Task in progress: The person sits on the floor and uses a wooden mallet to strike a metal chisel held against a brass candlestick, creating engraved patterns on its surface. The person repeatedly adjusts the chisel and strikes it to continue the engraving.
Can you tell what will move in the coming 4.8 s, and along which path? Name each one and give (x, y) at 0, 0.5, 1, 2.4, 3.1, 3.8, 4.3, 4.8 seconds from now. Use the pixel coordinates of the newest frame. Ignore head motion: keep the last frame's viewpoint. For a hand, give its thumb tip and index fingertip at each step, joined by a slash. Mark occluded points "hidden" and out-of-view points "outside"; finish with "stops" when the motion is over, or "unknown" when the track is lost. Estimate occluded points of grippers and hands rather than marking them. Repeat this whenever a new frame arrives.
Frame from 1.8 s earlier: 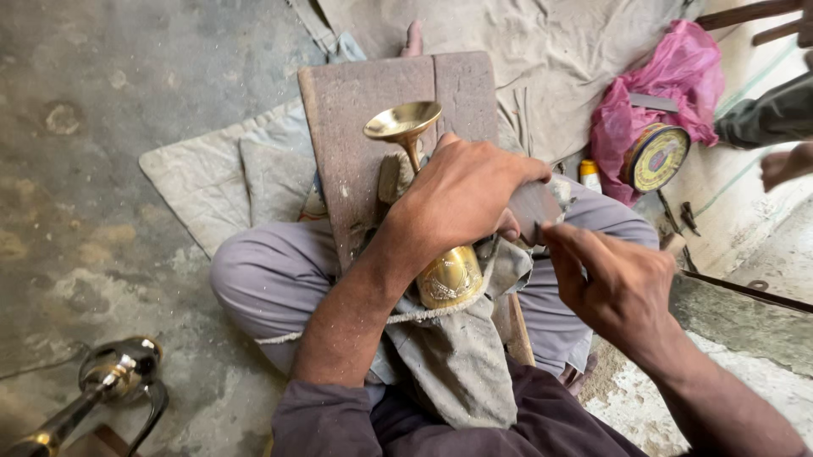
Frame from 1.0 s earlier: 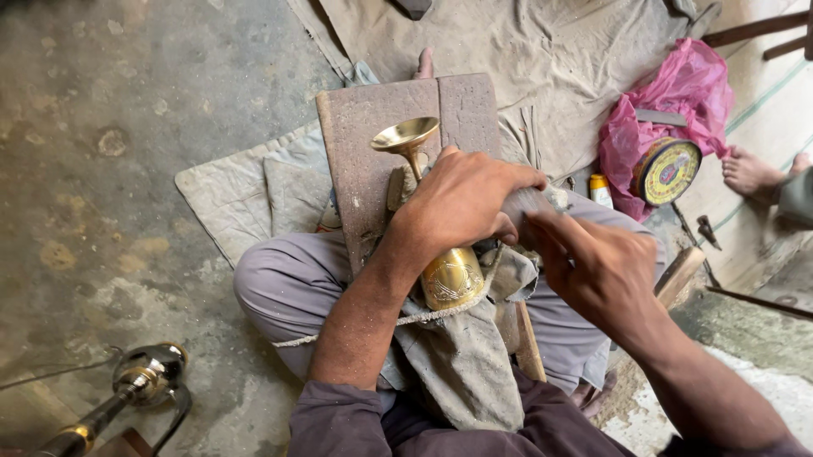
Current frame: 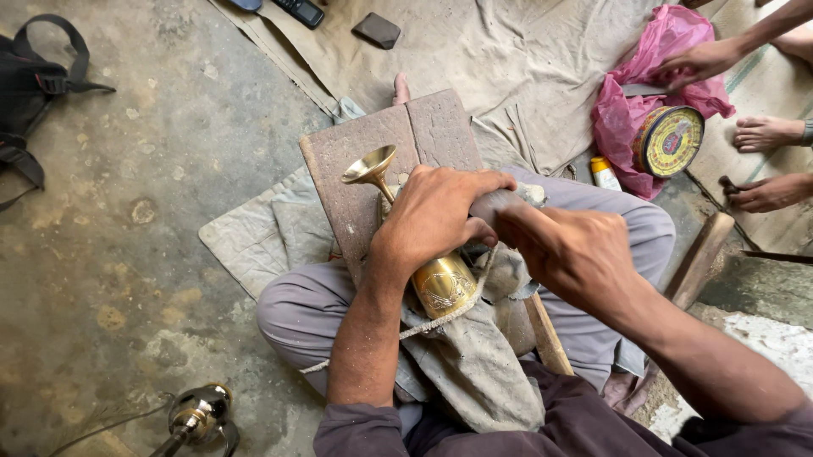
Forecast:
flat grey sharpening stone: (494, 207) (507, 209) (515, 207) (523, 202) (523, 204) (526, 202) (388, 248) hidden
left hand: (494, 239)/(512, 179) (499, 236)/(515, 176) (506, 233)/(521, 174) (515, 229)/(529, 169) (520, 232)/(535, 172) (519, 222)/(535, 172) (406, 262)/(352, 229) (310, 383)/(277, 371)
right hand: (514, 234)/(513, 223) (527, 236)/(523, 225) (539, 237)/(535, 226) (531, 218)/(522, 208) (538, 223)/(531, 212) (525, 208)/(523, 198) (616, 252)/(618, 218) (590, 299)/(599, 289)

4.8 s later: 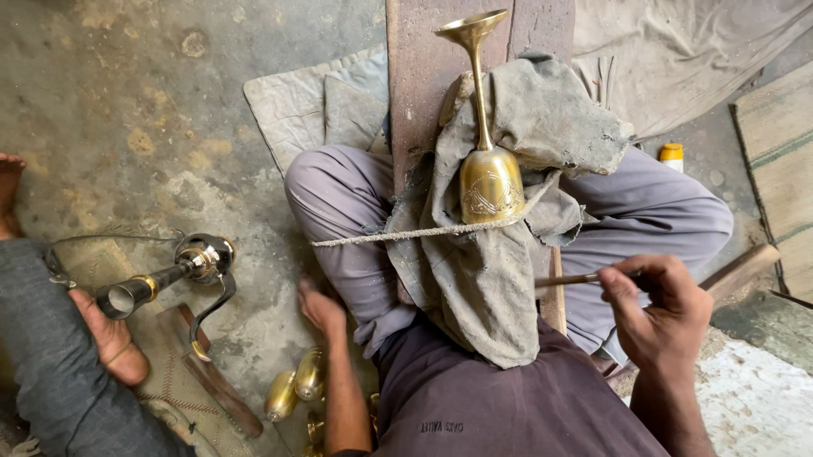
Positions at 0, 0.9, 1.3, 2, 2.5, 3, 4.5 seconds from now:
thin metal chisel: (579, 278) (500, 210) (529, 215) (528, 221) (526, 217) (530, 223) (402, 219)
left hand: (308, 269)/(281, 248) (507, 263)/(495, 244) (506, 267)/(504, 233) (511, 260)/(503, 237) (514, 257)/(505, 238) (508, 261)/(501, 240) (439, 229)/(419, 204)
right hand: (607, 273)/(621, 266) (520, 262)/(513, 244) (521, 286)/(512, 258) outside outside/(661, 455) outside (544, 256)/(563, 222)

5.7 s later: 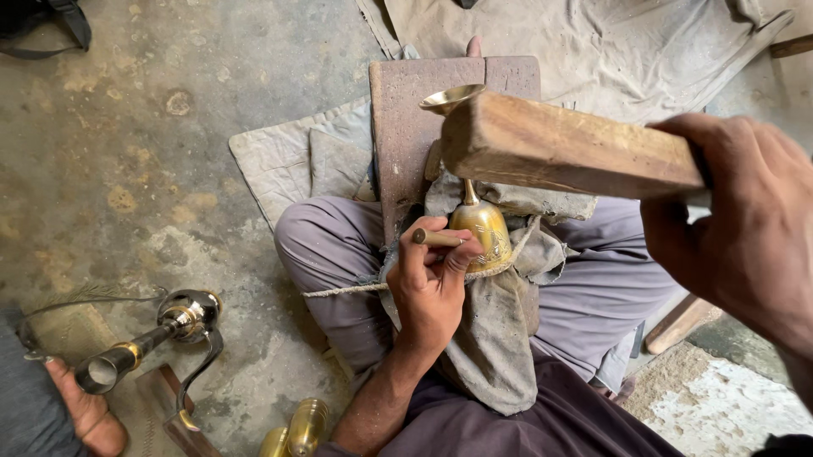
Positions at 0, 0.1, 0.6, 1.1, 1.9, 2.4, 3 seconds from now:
thin metal chisel: (440, 239) (438, 242) hidden hidden (499, 213) (552, 234) (541, 235)
wooden bar mallet: (591, 150) (552, 150) (501, 210) (544, 196) (755, 229) (773, 217) (666, 234)
left hand: (475, 246)/(448, 226) (474, 246)/(446, 231) (471, 250)/(455, 234) (485, 248)/(467, 230) (516, 243)/(512, 194) (528, 259)/(546, 221) (518, 256)/(540, 219)
right hand: (665, 177)/(672, 126) (664, 160)/(655, 111) (621, 175)/(605, 148) (690, 176)/(659, 135) (740, 285)/(745, 260) (725, 273)/(734, 255) (730, 261)/(739, 250)

